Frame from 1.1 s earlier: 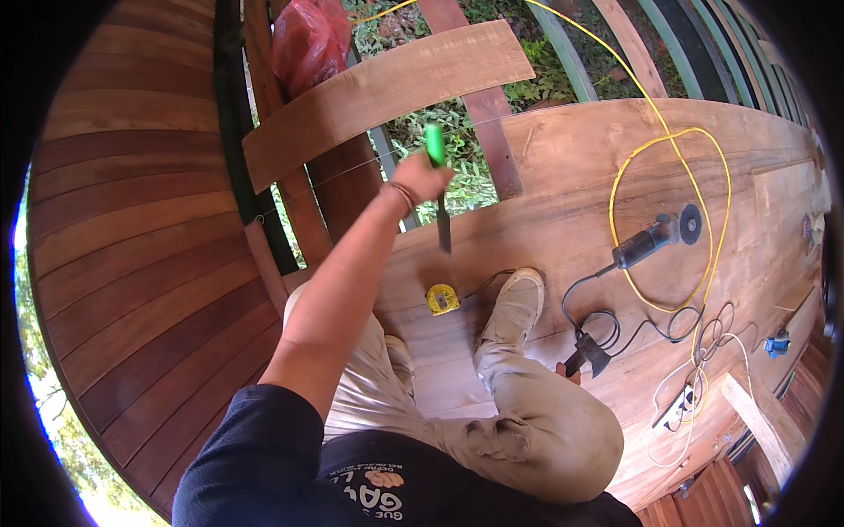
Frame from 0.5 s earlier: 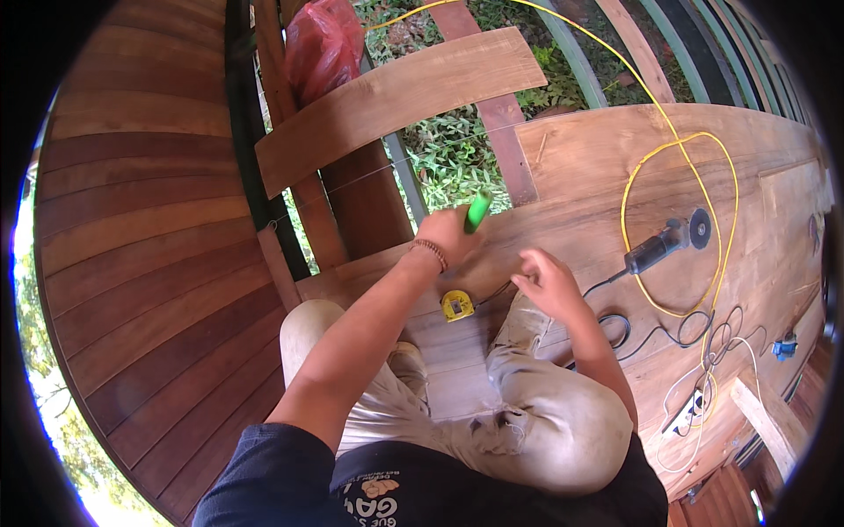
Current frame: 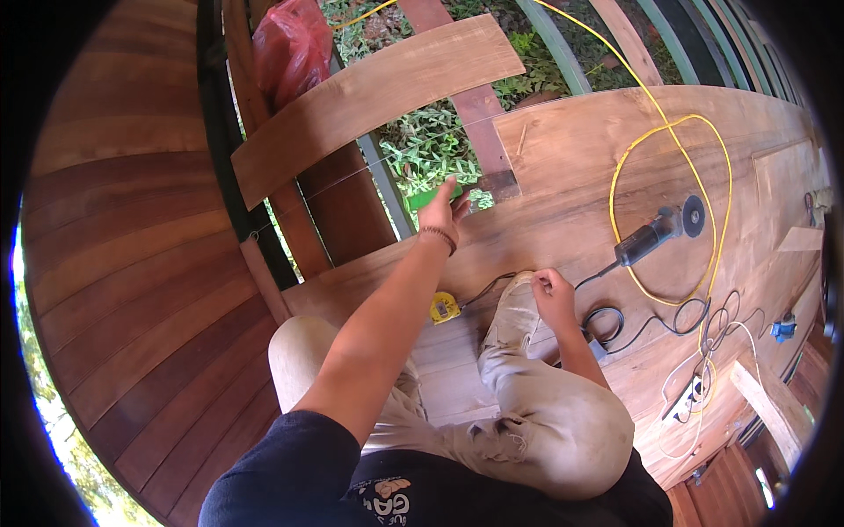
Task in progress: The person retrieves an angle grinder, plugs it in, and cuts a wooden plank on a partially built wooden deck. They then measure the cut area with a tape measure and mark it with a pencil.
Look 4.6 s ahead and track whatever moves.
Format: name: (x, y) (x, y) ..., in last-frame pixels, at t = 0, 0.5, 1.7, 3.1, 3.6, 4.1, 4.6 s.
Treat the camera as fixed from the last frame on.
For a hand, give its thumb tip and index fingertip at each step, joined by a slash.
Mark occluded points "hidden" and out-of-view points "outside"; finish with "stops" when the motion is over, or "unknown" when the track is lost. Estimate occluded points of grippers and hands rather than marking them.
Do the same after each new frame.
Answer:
green-handled blade tool: (455, 192) (459, 201) (552, 313) stops
yellow tape measure: (443, 308) (443, 308) hidden (482, 297) (500, 297) (556, 318) (619, 280)
left hand: (452, 179)/(450, 183) (456, 204)/(453, 198) (441, 324)/(452, 289) (499, 269)/(505, 290) (505, 283)/(501, 278) (423, 192)/(421, 191) (245, 223)/(248, 223)
right hand: (532, 279)/(534, 276) (532, 277)/(534, 276) (545, 332)/(557, 327) (493, 326)/(504, 284) (498, 323)/(510, 290) (546, 316)/(543, 307) (613, 282)/(615, 280)

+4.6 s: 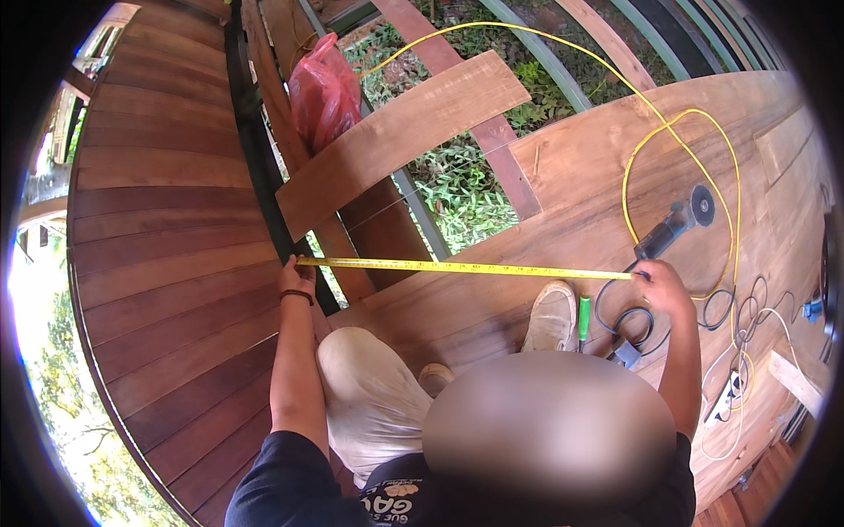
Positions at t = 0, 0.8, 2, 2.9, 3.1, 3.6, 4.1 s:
yellow tape measure: (641, 277) (587, 259) (533, 274) (551, 209) (533, 216) (498, 220) (492, 223)
left hand: (292, 253)/(294, 254) (344, 251)/(342, 249) (395, 259)/(395, 252) (340, 300)/(339, 295) (363, 302)/(362, 297) (409, 280)/(408, 269) (408, 277)/(408, 261)
right hand: (635, 279)/(637, 277) (580, 258)/(588, 259) (530, 271)/(538, 270) (551, 208)/(556, 207) (533, 214)/(538, 213) (495, 221)/(500, 219) (486, 224)/(493, 223)

